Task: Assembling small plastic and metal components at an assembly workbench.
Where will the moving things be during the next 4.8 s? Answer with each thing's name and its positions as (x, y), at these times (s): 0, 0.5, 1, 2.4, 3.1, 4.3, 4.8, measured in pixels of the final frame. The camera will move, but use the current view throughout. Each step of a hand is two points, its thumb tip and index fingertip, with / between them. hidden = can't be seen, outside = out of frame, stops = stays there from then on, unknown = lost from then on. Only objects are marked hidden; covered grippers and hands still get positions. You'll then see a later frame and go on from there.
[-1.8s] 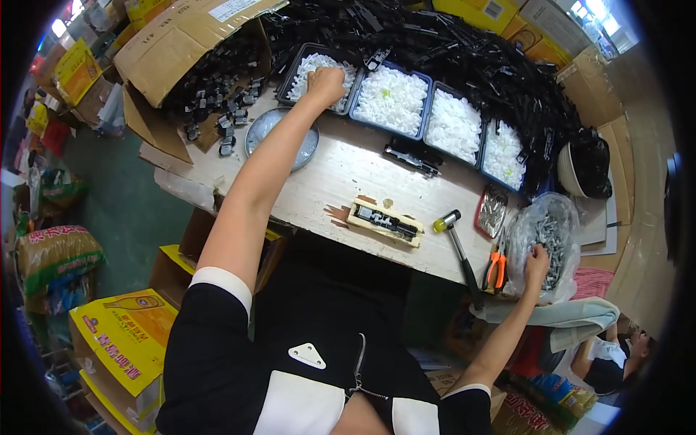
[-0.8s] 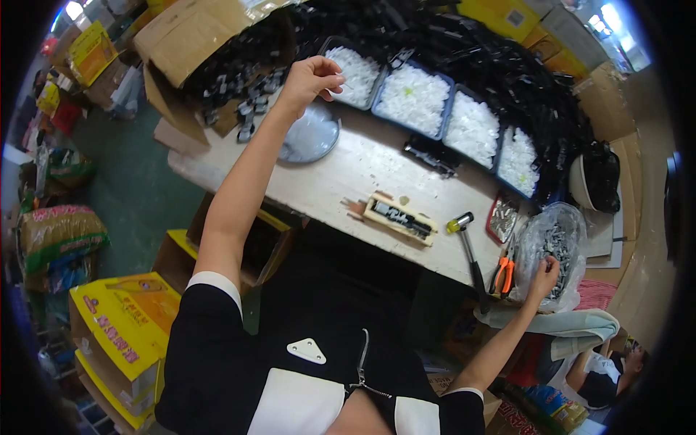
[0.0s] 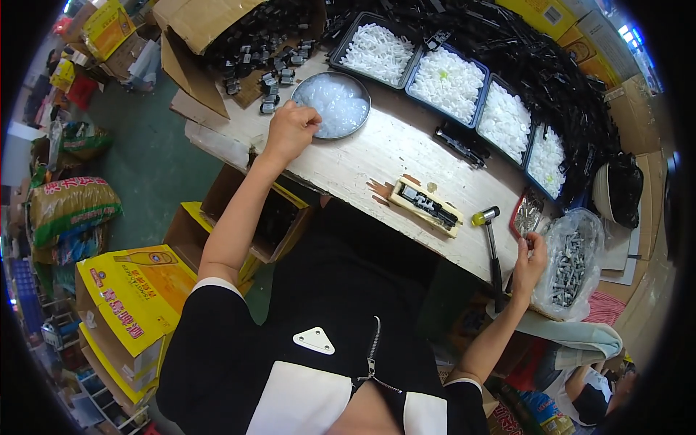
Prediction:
small white plastic lever: (321, 123) (399, 167) (422, 188) hidden hidden hidden hidden
grey metal bar: (527, 241) (445, 211) (439, 201) (439, 209) stops
black plastic cover: hidden hidden hidden hidden hidden (589, 156) (538, 167)
left hand: (314, 126)/(316, 120) (393, 167)/(397, 159) (417, 192)/(424, 184) (422, 208)/(428, 196) (422, 211)/(425, 204) (416, 211)/(417, 208) (421, 201)/(431, 183)
right hand: (526, 240)/(530, 235) (442, 216)/(447, 204) (442, 214)/(447, 201) (452, 227)/(455, 216) (448, 222)/(452, 211) (583, 164)/(587, 169) (548, 187)/(545, 185)

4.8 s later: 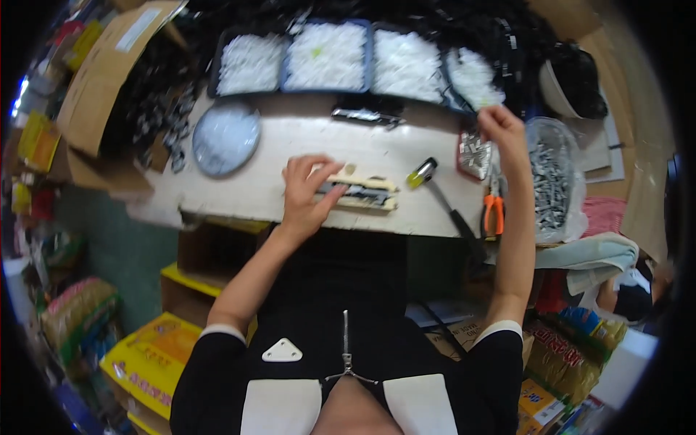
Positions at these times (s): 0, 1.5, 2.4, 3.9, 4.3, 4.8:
yellow and black headed mallet: (447, 204) (445, 202) (414, 219) (369, 173) (433, 179) (440, 198)
black plastic housing with inserts: (357, 196) (357, 196) (357, 196) (357, 196) (360, 196) (368, 149)
black plastic cover: (461, 98) (354, 190) (356, 190) (345, 187) (359, 194) (367, 147)
left hand: (341, 191)/(340, 171) (331, 196)/(343, 179) (321, 196)/(353, 192) (358, 224)/(367, 210) (342, 204)/(352, 193) (354, 158)/(365, 148)
right hand: (481, 115)/(477, 114) (446, 193)/(448, 189) (405, 211)/(407, 205) (357, 167)/(366, 173) (416, 170)/(419, 166) (435, 150)/(438, 139)

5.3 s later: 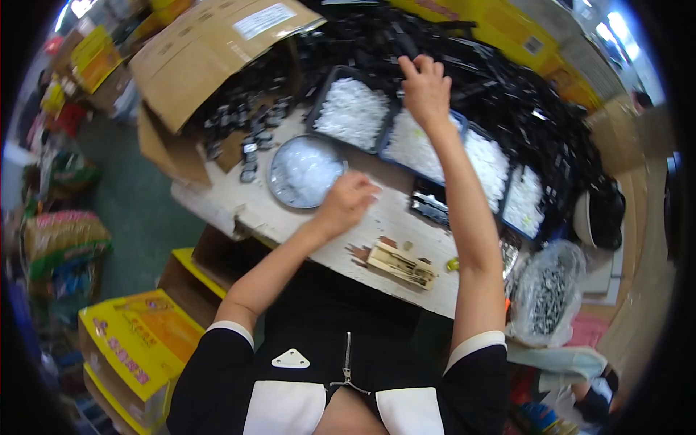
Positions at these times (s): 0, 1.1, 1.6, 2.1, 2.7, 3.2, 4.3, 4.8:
long black plastic housing: hidden (412, 269) (398, 266) (406, 275) (405, 272) (403, 272) (414, 274) (414, 274)
long black plastic housing: hidden (386, 217) (366, 232) stops
small black and silver clip: hidden (250, 170) (254, 182) (384, 247) stops
left hand: (366, 199)/(370, 193) (257, 185)/(254, 180) (254, 184)/(257, 178) (387, 246)/(385, 242) (385, 246)/(381, 244) (385, 245)/(380, 241) (424, 159)/(417, 146) (420, 142)/(418, 134)
right hand: (408, 85)/(403, 65) (431, 258)/(431, 254) (386, 267)/(385, 250) (401, 259)/(406, 245) (405, 252)/(407, 247) (406, 250)/(408, 248) (503, 254)/(509, 253) (506, 251)/(508, 246)

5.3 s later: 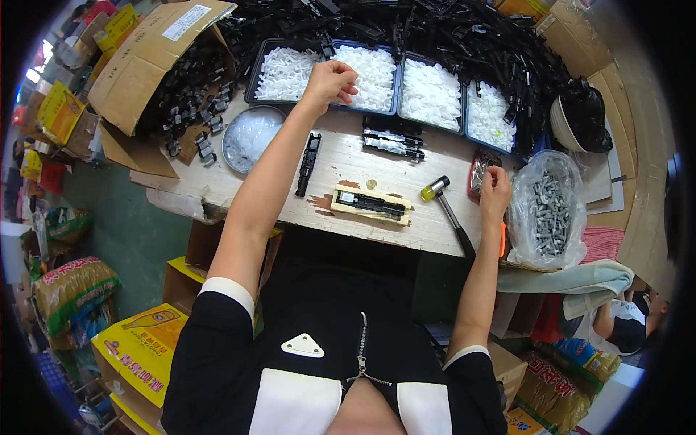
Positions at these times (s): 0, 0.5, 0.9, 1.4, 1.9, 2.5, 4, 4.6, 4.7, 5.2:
small white plastic wheel: (352, 85) (374, 108) (370, 186) (366, 191) (367, 197) (364, 196) hidden hidden hidden hidden
thin metal pin: hidden (457, 174) (379, 186) (371, 193) (371, 194) hidden hidden hidden hidden hidden
small white plastic cam: hidden hidden hidden hidden hidden hidden hidden (426, 79) (427, 80) (412, 183)
thin metal pin: hidden hidden hidden hidden hidden hidden hidden (486, 178) (485, 179) (425, 177)
left hand: (358, 76)/(356, 74) (365, 106)/(368, 100) (361, 179)/(367, 174) (357, 186)/(362, 179) (364, 199)/(369, 190) (360, 201)/(364, 191) (431, 104)/(429, 97) (424, 84)/(426, 83) (427, 84)/(426, 82) (408, 175)/(411, 173)
right hand: (489, 174)/(489, 170) (461, 175)/(458, 170) (384, 190)/(386, 186) (374, 198)/(376, 193) (374, 195)/(376, 190) (371, 198)/(372, 195) (483, 183)/(486, 180) (489, 181)/(488, 176) (489, 179)/(489, 174) (435, 173)/(432, 170)

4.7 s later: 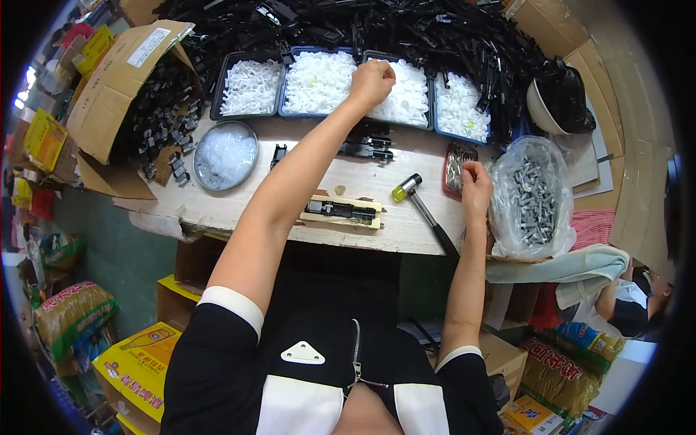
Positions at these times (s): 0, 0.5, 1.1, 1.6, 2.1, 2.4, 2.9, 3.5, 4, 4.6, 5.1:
small white plastic cam: (391, 76) (379, 184) (351, 199) (346, 204) (337, 198) hidden hidden hidden hidden hidden hidden
thin metal pin: (462, 171) (392, 176) (354, 194) (346, 199) hidden hidden hidden hidden hidden hidden hidden
small white plastic catch: hidden hidden hidden hidden hidden hidden hidden hidden hidden (377, 194) (345, 204)
thin metal pin: hidden hidden hidden hidden hidden hidden hidden hidden hidden (394, 183) (348, 195)
left hand: (392, 80)/(390, 78) (373, 176)/(376, 173) (343, 204)/(345, 199) (338, 206)/(342, 200) (332, 199)/(337, 195) (323, 200)/(326, 189) (334, 215)/(337, 200) (440, 120)/(439, 110) (449, 108)/(447, 105) (377, 195)/(386, 190) (336, 205)/(351, 201)
right hand: (466, 171)/(465, 165) (402, 171)/(399, 169) (355, 189)/(352, 190) (346, 192)/(342, 194) (347, 202)/(345, 197) (349, 211)/(347, 207) (364, 208)/(364, 201) (459, 172)/(464, 167) (456, 171)/(457, 168) (400, 176)/(399, 168) (348, 191)/(347, 185)

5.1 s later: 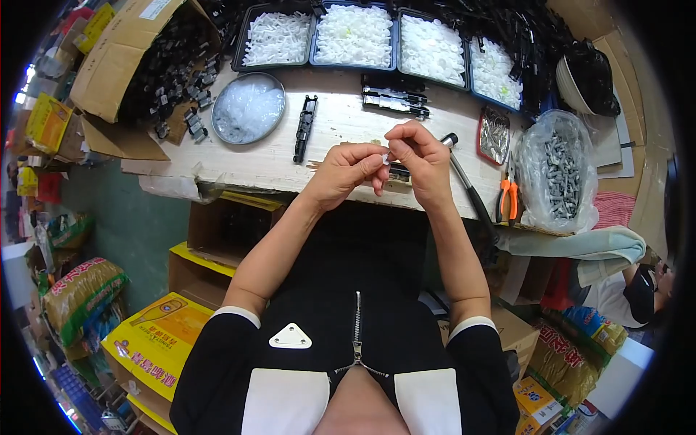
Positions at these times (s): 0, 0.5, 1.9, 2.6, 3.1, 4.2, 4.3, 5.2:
small white plastic catch: (385, 159) (367, 150) hidden hidden hidden hidden hidden hidden
thin metal pin: (389, 149) (372, 154) hidden hidden hidden hidden hidden hidden
small white plastic lever: hidden hidden hidden hidden hidden (228, 125) (234, 128) (258, 122)
left hand: (376, 159)/(390, 156) (359, 149)/(375, 148) (370, 171)/(370, 166) (374, 170)/(374, 164) (291, 54)/(287, 47) (227, 132)/(226, 124) (230, 131)/(231, 125) (257, 130)/(258, 123)
right hand: (390, 144)/(388, 139) (381, 157)/(379, 147) (384, 168)/(385, 166) (550, 154)/(551, 150) (544, 176)/(551, 167) (549, 165)/(552, 165) (551, 165)/(554, 165) (466, 147)/(465, 127)

